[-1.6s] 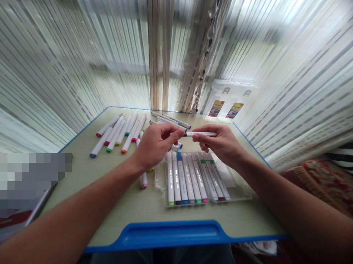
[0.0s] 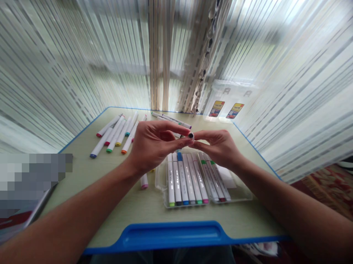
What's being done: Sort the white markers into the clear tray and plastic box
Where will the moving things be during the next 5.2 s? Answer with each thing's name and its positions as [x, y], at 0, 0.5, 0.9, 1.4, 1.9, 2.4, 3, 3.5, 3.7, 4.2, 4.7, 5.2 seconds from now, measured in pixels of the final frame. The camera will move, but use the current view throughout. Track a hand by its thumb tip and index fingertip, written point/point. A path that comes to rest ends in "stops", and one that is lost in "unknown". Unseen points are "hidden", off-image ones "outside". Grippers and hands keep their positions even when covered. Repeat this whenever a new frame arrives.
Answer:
white marker with black band: [191, 136] [188, 139] [188, 137] [187, 127] [190, 136] [185, 151] [195, 139] [196, 132] [195, 131] [195, 128] [185, 136] [196, 143]
left hand: [194, 141]/[189, 133] [198, 147]/[192, 137] [192, 135]/[188, 130] [171, 121]/[169, 125] [183, 141]/[186, 138] [188, 146]/[194, 144] [189, 145]/[191, 142] [187, 138]/[188, 136] [186, 136]/[187, 137] [181, 127]/[182, 129] [178, 122]/[178, 119] [190, 134]/[187, 117]
right hand: [189, 145]/[185, 138] [188, 145]/[183, 141] [188, 144]/[183, 140] [197, 130]/[193, 126] [192, 144]/[192, 134] [185, 161]/[182, 153] [195, 143]/[203, 139] [210, 123]/[206, 124] [209, 122]/[205, 124] [211, 117]/[209, 127] [188, 145]/[188, 146] [191, 140]/[187, 140]

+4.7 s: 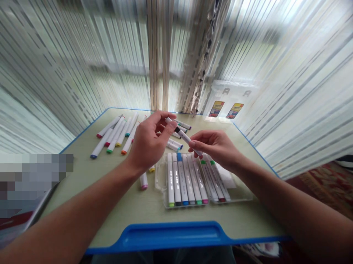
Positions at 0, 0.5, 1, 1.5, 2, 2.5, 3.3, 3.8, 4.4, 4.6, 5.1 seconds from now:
white marker with black band: [185, 136] [195, 144] [207, 141] [210, 131] [238, 140] [238, 156] [228, 167] [225, 166] [227, 167] [227, 167] hidden
left hand: [178, 123]/[177, 120] [189, 135]/[186, 118] [185, 134]/[188, 132] [176, 127]/[179, 128] [212, 131]/[213, 130] [220, 162]/[229, 158] [235, 201]/[232, 194] [235, 200]/[230, 197] stops
right hand: [188, 146]/[188, 146] [191, 140]/[187, 140] [198, 134]/[191, 122] [206, 126]/[205, 113] [232, 135]/[228, 119] [231, 142]/[229, 132] [215, 159]/[212, 150] [217, 158]/[212, 155] stops

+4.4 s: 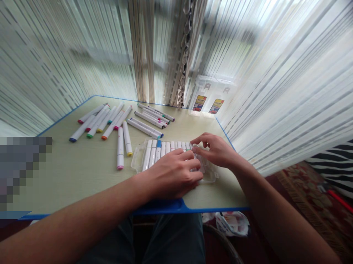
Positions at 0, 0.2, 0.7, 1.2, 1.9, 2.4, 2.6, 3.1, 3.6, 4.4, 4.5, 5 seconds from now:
white marker with black band: [196, 154] [197, 154] hidden hidden [195, 164] stops
white marker with red band: [154, 118] [154, 118] [154, 118] [154, 118] [154, 118] [154, 118] [154, 118] [154, 118] [166, 120] [169, 126] [170, 129] [181, 117]
left hand: [199, 181]/[197, 179] [199, 181]/[196, 179] [200, 182]/[194, 180] [200, 184]/[196, 178] [181, 110]/[180, 114] [145, 114]/[147, 116] [142, 114]/[145, 117] [142, 113]/[146, 116] [155, 115]/[160, 116] [166, 116]/[171, 117] [168, 117]/[173, 116] [168, 125]/[175, 122]
right hand: [193, 149]/[190, 145] [193, 149]/[190, 145] [194, 149]/[191, 146] [193, 149]/[191, 147] [192, 136]/[191, 138] [167, 122]/[167, 125] [163, 122]/[164, 126] [166, 126]/[169, 128] [175, 127]/[179, 130] [169, 136]/[173, 138] [169, 135]/[174, 139] [182, 115]/[182, 118]

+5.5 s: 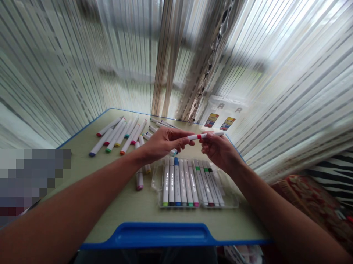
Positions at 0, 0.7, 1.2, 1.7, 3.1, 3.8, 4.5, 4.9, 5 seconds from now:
white marker with red band: [205, 136] [205, 136] [201, 137] [199, 140] [191, 136] [194, 131] [201, 134] stops
left hand: [192, 143]/[197, 136] [193, 144]/[196, 135] [189, 134]/[192, 136] [191, 142]/[190, 139] [179, 129]/[183, 132] [176, 125]/[185, 128] [189, 138]/[193, 132] [186, 133]/[190, 135] [185, 133]/[189, 135]
right hand: [207, 134]/[204, 134] [208, 135]/[204, 134] [208, 134]/[203, 135] [202, 139]/[199, 139] [200, 140]/[196, 136] [210, 132]/[204, 131] [211, 131]/[208, 132] stops

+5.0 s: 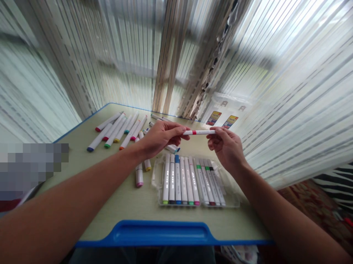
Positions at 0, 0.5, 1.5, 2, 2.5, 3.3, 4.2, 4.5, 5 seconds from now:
white marker with red band: [201, 132] [199, 133] [198, 145] [197, 139] [194, 131] [201, 131] [201, 132] stops
left hand: [188, 130]/[191, 132] [190, 134]/[190, 133] [195, 147]/[194, 146] [187, 132]/[188, 137] [177, 122]/[184, 127] [192, 133]/[193, 129] [193, 136]/[193, 131] [192, 135]/[192, 131] [189, 132]/[189, 133]
right hand: [215, 127]/[211, 130] [212, 129]/[211, 133] [192, 148]/[196, 147] [198, 139]/[197, 139] [208, 132]/[203, 131] [212, 129]/[209, 130] stops

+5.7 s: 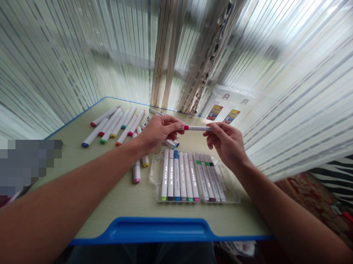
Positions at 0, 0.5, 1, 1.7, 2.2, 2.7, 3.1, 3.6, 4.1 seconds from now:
white marker with red band: [195, 128] [194, 129] [194, 132] [197, 140] [192, 130] [193, 127] [198, 126] [193, 131] [196, 139]
left hand: [187, 127]/[185, 128] [190, 133]/[188, 130] [190, 134]/[188, 134] [197, 143]/[196, 140] [185, 126]/[185, 131] [178, 121]/[182, 125] [180, 122]/[185, 123] [188, 130]/[187, 130] [196, 142]/[195, 140]
right hand: [211, 125]/[207, 128] [210, 125]/[207, 128] [203, 131]/[202, 133] [192, 143]/[196, 143] [203, 132]/[197, 130] [210, 127]/[201, 126] [213, 122]/[207, 125] [204, 129]/[204, 133] [194, 140]/[196, 142]

